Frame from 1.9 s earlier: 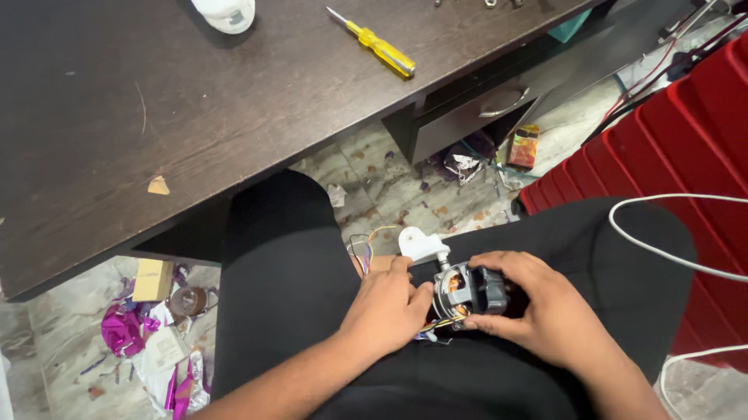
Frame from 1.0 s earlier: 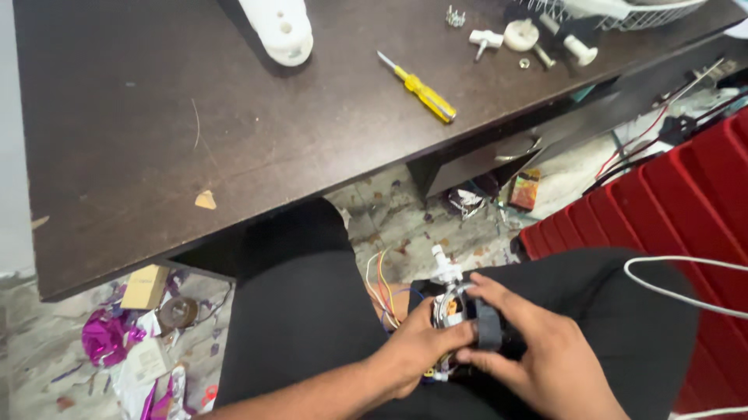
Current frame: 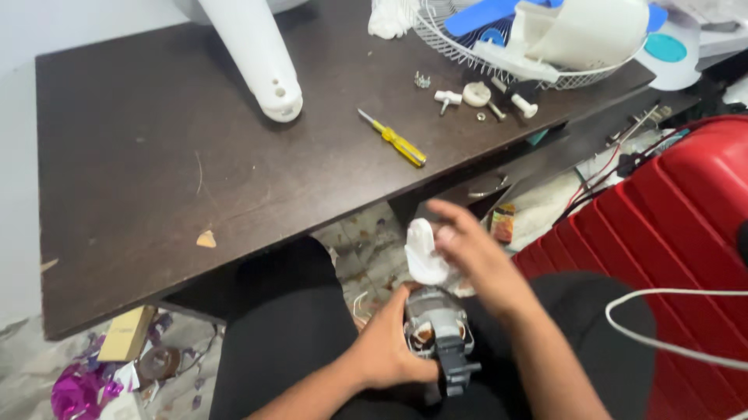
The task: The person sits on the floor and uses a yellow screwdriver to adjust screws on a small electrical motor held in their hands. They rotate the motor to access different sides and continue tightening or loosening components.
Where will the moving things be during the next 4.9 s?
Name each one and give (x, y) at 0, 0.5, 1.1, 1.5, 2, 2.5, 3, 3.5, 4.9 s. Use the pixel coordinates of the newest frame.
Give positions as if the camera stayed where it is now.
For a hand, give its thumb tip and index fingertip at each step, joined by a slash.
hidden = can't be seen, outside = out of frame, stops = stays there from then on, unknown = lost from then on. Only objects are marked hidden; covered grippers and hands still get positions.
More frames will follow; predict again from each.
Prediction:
metal fan motor with white bracket: (436, 321) (431, 314) (419, 304) (405, 289) (404, 290) (400, 286) (393, 284) (404, 291) (416, 294)
black plastic gearbox cover: (455, 364) (455, 352) (447, 331) (434, 324) (430, 323) (426, 319) (422, 300) (436, 304) (511, 284)
left hand: (442, 368)/(433, 286) (437, 352)/(422, 283) (431, 337)/(410, 281) (419, 325)/(385, 265) (413, 323)/(383, 260) (408, 320)/(379, 258) (411, 312)/(378, 258) (424, 317)/(409, 273) (413, 290)/(422, 281)
right hand: (444, 237)/(430, 210) (453, 251)/(451, 227) (448, 252)/(447, 238) (442, 256)/(442, 241) (438, 262)/(445, 249) (439, 265)/(443, 242) (428, 305)/(437, 256) (437, 323)/(439, 290) (530, 267)/(516, 259)

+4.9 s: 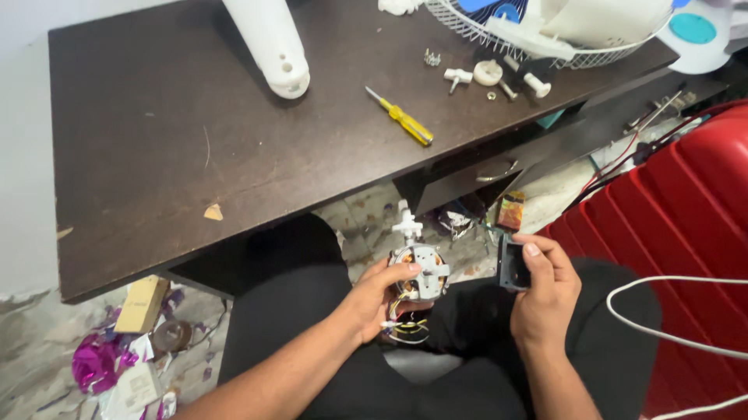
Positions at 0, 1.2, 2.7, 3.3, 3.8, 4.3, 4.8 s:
metal fan motor with white bracket: (417, 273) (410, 286) (431, 289) (419, 268) (440, 259) (429, 273) (407, 279)
black plastic gearbox cover: (512, 264) (498, 244) (423, 110) stops
left hand: (414, 268)/(424, 261) (401, 253)/(415, 264) (396, 261)/(421, 260) (391, 264)/(404, 248) (359, 280)/(353, 283) (425, 235)/(428, 252) (396, 232)/(419, 250)
right hand: (532, 248)/(518, 241) (503, 259)/(503, 219) (525, 98)/(522, 90) (412, 289)/(427, 228) (420, 274)/(457, 222) (403, 289)/(445, 236) (414, 272)/(432, 210)

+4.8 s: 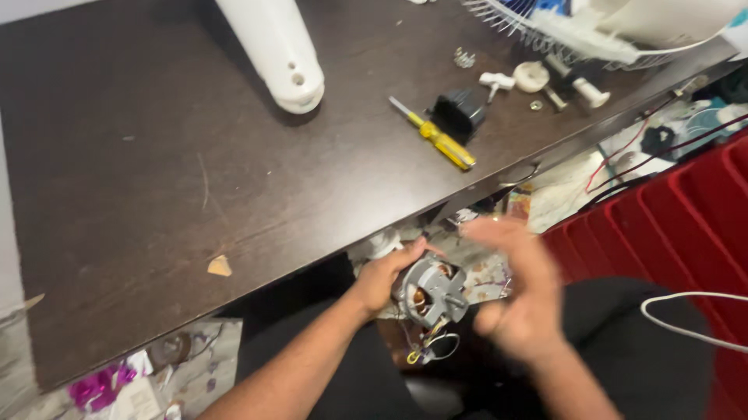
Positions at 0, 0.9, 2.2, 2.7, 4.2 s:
metal fan motor with white bracket: (431, 292) (410, 252) (434, 309) (429, 303) (424, 299)
yellow screwdriver: (438, 138) (489, 261) (470, 338) (465, 337) (459, 320)
left hand: (418, 240)/(443, 258) (389, 218)/(404, 220) (418, 266)/(440, 283) (410, 262)/(429, 277) (403, 255)/(414, 270)
right hand: (456, 301)/(474, 229) (529, 279)/(545, 271) (479, 345)/(504, 312) (475, 344)/(505, 318) (459, 326)/(475, 295)

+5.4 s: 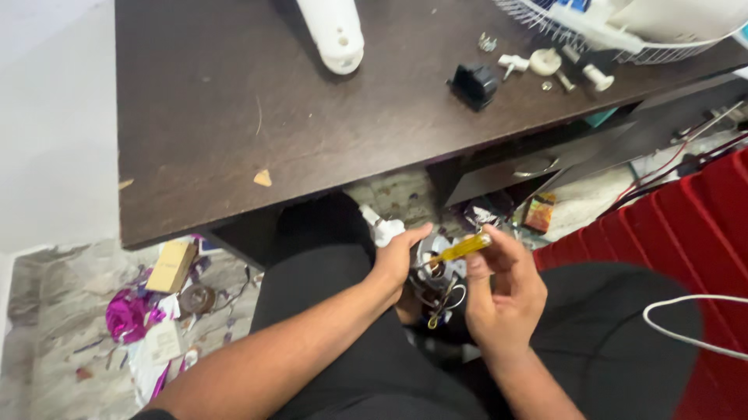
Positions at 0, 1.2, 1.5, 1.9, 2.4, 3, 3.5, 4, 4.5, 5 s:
metal fan motor with white bracket: (437, 261) (431, 260) (423, 248) (395, 226) (369, 247) hidden hidden hidden (418, 264) (440, 269)
yellow screwdriver: (458, 250) hidden hidden hidden (425, 242) hidden hidden hidden hidden (509, 199)
left hand: (429, 223)/(433, 234) (419, 220)/(427, 233) (405, 213)/(417, 222) (370, 196)/(382, 197) (323, 222)/(326, 217) (322, 231)/(324, 230) (334, 240)/(335, 240) (355, 239)/(357, 239) (398, 230)/(405, 238) (425, 230)/(439, 240)
right hand: (468, 254)/(486, 229) (407, 329)/(404, 310) (405, 323)/(404, 312) (402, 325)/(409, 301) (467, 281)/(462, 280) (428, 251)/(430, 250) (425, 221)/(425, 218) (429, 226)/(429, 220) (455, 287)/(456, 284) (492, 202)/(497, 181)

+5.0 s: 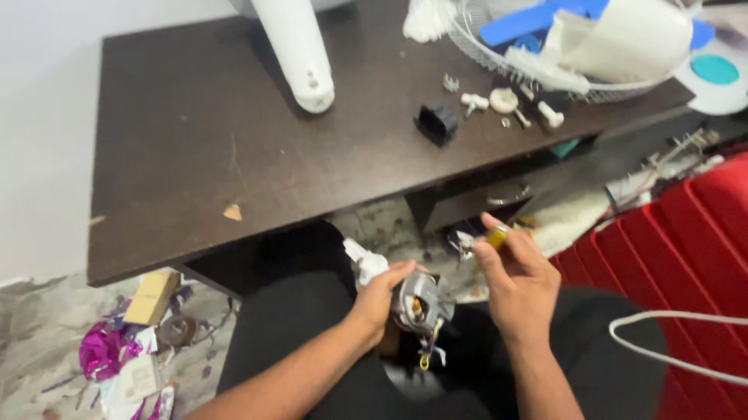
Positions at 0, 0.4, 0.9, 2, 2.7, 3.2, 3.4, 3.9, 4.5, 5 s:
metal fan motor with white bracket: (421, 303) (431, 300) (437, 309) (441, 319) (438, 316) (439, 314) (435, 319) (432, 308) (429, 319) (431, 321)
yellow screwdriver: (493, 239) (482, 260) (513, 276) (506, 295) (503, 300) (500, 304) (497, 305) (486, 299) (491, 303) (493, 297)
left hand: (407, 262)/(421, 272) (421, 260)/(432, 266) (431, 268)/(441, 277) (444, 281)/(450, 294) (441, 276)/(447, 284) (440, 276)/(447, 283) (439, 277)/(447, 282) (433, 272)/(438, 280) (436, 282)/(442, 287) (438, 286)/(440, 289)
right hand: (475, 244)/(481, 221) (479, 262)/(489, 235) (521, 271)/(544, 265) (493, 291)/(520, 293) (496, 295)/(524, 294) (489, 300)/(524, 301) (485, 297)/(518, 299) (484, 298)/(498, 289) (484, 298)/(501, 299) (492, 293)/(506, 279)

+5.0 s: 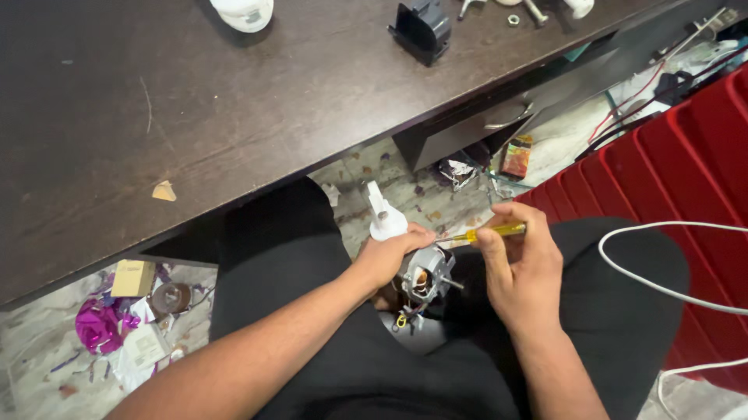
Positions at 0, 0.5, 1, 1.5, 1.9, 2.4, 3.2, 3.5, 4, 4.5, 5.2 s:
yellow screwdriver: (485, 233) (483, 251) (487, 262) (489, 266) (485, 262) (507, 269) (506, 269) (507, 268) (504, 266) (501, 267) (471, 216)
right hand: (483, 228)/(498, 210) (489, 250)/(490, 235) (503, 255)/(503, 257) (497, 259)/(499, 266) (493, 257)/(491, 266) (486, 265)/(489, 257) (487, 261)/(493, 252) (486, 259)/(489, 254) (492, 255)/(495, 256) (498, 255)/(488, 244) (450, 240)/(459, 246)

